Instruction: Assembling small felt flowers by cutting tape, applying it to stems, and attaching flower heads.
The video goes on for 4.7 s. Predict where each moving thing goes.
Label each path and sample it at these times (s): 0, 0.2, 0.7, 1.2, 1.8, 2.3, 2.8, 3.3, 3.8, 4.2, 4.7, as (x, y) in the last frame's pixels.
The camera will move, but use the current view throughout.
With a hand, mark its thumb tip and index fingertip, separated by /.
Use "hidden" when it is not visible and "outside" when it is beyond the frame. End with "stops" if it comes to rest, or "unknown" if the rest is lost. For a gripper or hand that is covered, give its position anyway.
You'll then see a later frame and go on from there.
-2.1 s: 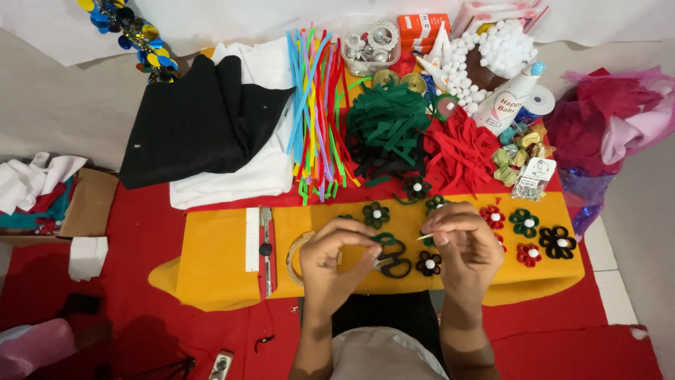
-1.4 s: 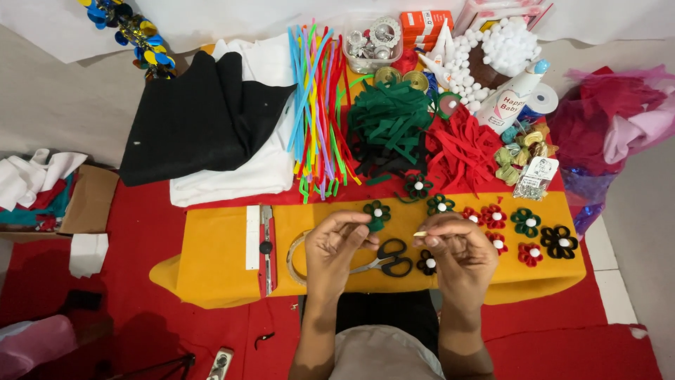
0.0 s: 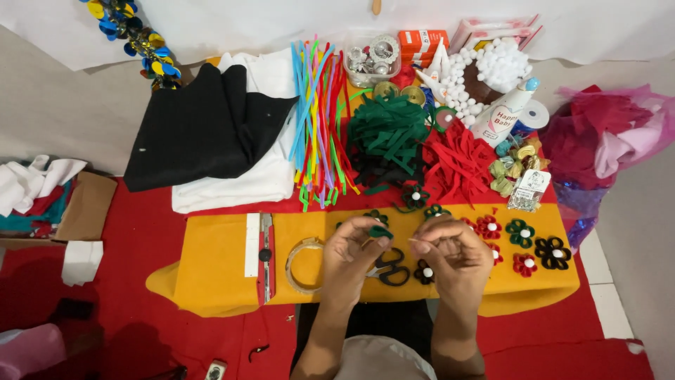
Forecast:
green felt strip: (380, 232) (376, 234) (381, 243) (381, 249) (384, 247) (382, 260) (383, 263) (381, 261) (393, 250) (383, 254) (383, 250)
small piece of tape: (413, 240) (398, 247) (392, 247) (393, 248) (394, 250) (395, 258) (397, 261) hidden hidden hidden hidden
left hand: (388, 238)/(382, 228) (383, 240)/(375, 231) (388, 247)/(375, 237) (391, 253)/(375, 247) (392, 253)/(381, 244) (395, 261)/(392, 254) (396, 268)/(393, 245) (392, 261)/(387, 253) (384, 257)/(387, 243) (381, 257)/(376, 250) (387, 258)/(385, 247)
right hand: (413, 241)/(422, 242) (403, 245)/(407, 245) (394, 249)/(398, 249) (394, 250)/(398, 250) (404, 251)/(402, 246) (405, 257)/(407, 252) (404, 263)/(403, 260) (393, 273)/(395, 259) (408, 249)/(409, 253) (395, 255)/(396, 249) (390, 253)/(393, 245)

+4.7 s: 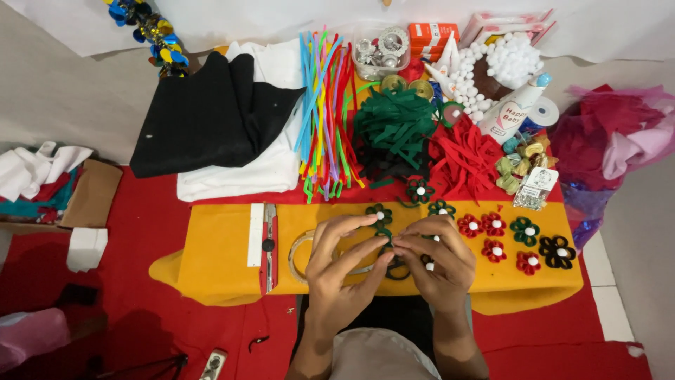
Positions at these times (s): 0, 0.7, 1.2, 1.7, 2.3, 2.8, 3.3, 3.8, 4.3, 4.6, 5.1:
green felt strip: (387, 243) (389, 233) (388, 232) (357, 236) (357, 238) (357, 230) stops
left hand: (391, 251)/(389, 239) (387, 241)/(391, 236) (384, 239)/(387, 237) (348, 237)/(349, 239) (341, 240)/(349, 239) (344, 242)/(350, 213) (349, 240)/(352, 213) (350, 239)/(351, 214) (345, 237)/(348, 214) (349, 230)/(346, 213) (347, 237)/(348, 212)
right hand: (394, 246)/(397, 238) (398, 236)/(401, 228) (406, 233)/(405, 226) (377, 242)/(369, 231) (362, 243)/(361, 241) (360, 237)/(361, 238) (362, 230)/(365, 229) (362, 228)/(363, 228) (361, 232)/(362, 228) (357, 232)/(360, 227) (370, 228)/(363, 220)

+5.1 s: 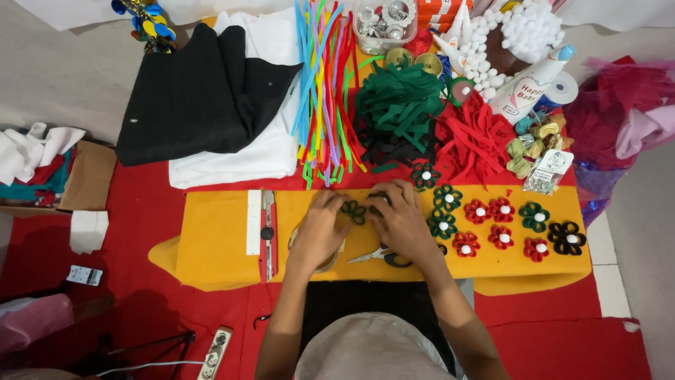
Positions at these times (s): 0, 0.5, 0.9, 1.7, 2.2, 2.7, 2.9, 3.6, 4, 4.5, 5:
left hand: (350, 224)/(350, 197) (351, 223)/(352, 197) (351, 223)/(350, 197) (352, 223)/(349, 199) (343, 239)/(330, 204) (336, 255)/(320, 218) (336, 255)/(320, 218) (337, 253)/(321, 215) (341, 260)/(320, 217) (342, 259)/(319, 216) (340, 253)/(320, 217)
right hand: (373, 214)/(366, 206) (370, 214)/(364, 205) (369, 214)/(365, 207) (363, 207)/(359, 201) (416, 172)/(414, 166) (395, 111)/(392, 102) (401, 86)/(401, 83) (434, 85)/(440, 73) (404, 113)/(413, 122) (418, 106)/(414, 106) (429, 105)/(429, 103)

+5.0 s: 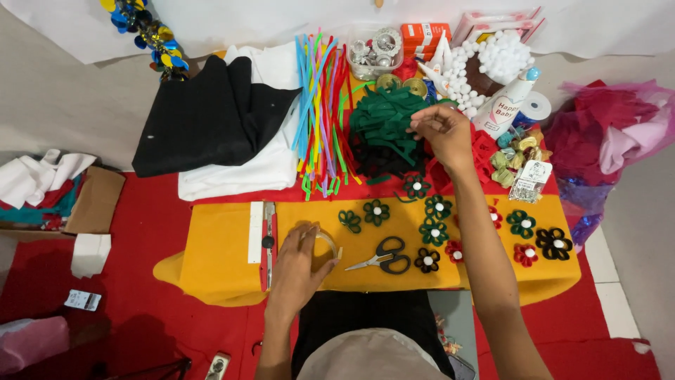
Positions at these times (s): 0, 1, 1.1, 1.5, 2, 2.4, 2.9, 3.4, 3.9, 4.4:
green felt strip: hidden hidden hidden hidden hidden hidden hidden (405, 130) (390, 174) (382, 191)
left hand: (336, 259)/(317, 226) (354, 233)/(345, 212) (357, 218)/(351, 204) (372, 189)/(366, 170) (371, 202)/(368, 184) (359, 187)/(358, 169) (358, 192)/(356, 177) (371, 199)/(373, 184) (384, 192)/(376, 161) (367, 190)/(370, 191)
right hand: (414, 121)/(414, 119) (421, 115)/(427, 105) (424, 114)/(430, 104) (421, 112)/(426, 100) (398, 120)/(402, 117) (399, 126)/(400, 121) (406, 125)/(406, 124) (399, 126)/(401, 123) (401, 177)/(399, 169) (394, 194)/(396, 191)

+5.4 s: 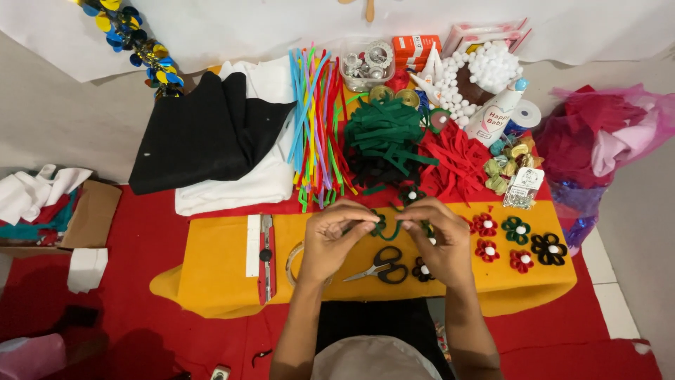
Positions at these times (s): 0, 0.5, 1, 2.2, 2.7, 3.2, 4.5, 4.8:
green felt strip: (388, 234) (390, 234) (377, 226) (361, 254) stops
roll of yellow tape: (308, 266) (308, 266) (308, 266) (313, 266) (321, 265) (349, 281) (360, 292) (350, 299)
black-handled scissors: (379, 269) (379, 269) (379, 269) (381, 270) (380, 270) (422, 270) (415, 270) (414, 260)
small piece of tape: hidden hidden hidden hidden hidden hidden (375, 265) (378, 249)
left hand: (378, 225)/(378, 217) (389, 227)/(387, 217) (376, 220)/(377, 213) (347, 273)/(333, 236) (339, 286)/(312, 234) (357, 317)/(330, 253) (366, 334)/(344, 265) (354, 343)/(338, 265)
right hand: (398, 220)/(395, 215) (392, 223)/(390, 218) (398, 225)/(400, 218) (391, 263)/(383, 259) (399, 269)/(385, 258) (425, 284)/(420, 267) (427, 282)/(430, 270) (411, 291)/(420, 264)

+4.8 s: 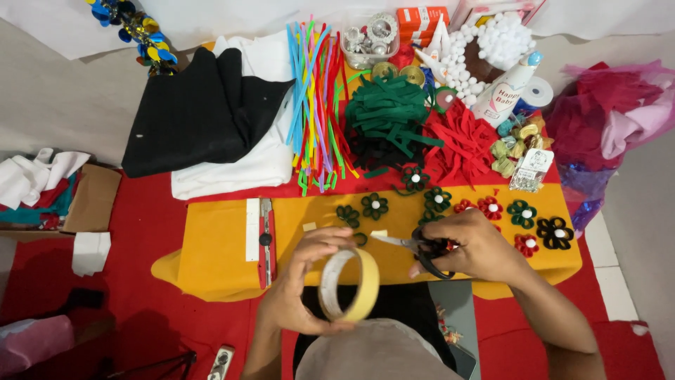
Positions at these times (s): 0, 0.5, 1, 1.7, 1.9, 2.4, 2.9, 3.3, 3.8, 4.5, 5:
green felt strip: (361, 239) (361, 239) (361, 239) (361, 239) (361, 239) (361, 239) (360, 240) (360, 238) (370, 211) (380, 219) (382, 221)
roll of yellow tape: (349, 285) (315, 251) (310, 247) stops
black-handled scissors: (416, 245) (405, 239) (404, 262) (377, 251) (383, 249) stops
small piece of tape: (379, 233) (366, 230) (368, 253) (360, 225) (370, 235) (378, 251) (405, 229) (406, 230) (389, 240) (386, 228) hidden
left hand: (354, 329)/(337, 250) (353, 257)/(344, 229) (363, 250)/(363, 253) (355, 224)/(355, 224) (368, 237)/(366, 234) (373, 246)/(365, 238) (357, 249)/(355, 231) (353, 241)/(352, 235) (371, 220)/(368, 222) (385, 225)/(387, 222) (387, 226)/(385, 220)
right hand: (412, 277)/(422, 249) (402, 260)/(422, 245) (411, 276)/(414, 255) (394, 256)/(386, 243) (381, 250)/(375, 245) (378, 252)/(381, 252) (411, 229)/(413, 235) (413, 230)/(413, 233) (390, 240)/(396, 242) (385, 223)/(390, 229) (386, 222)/(389, 229)

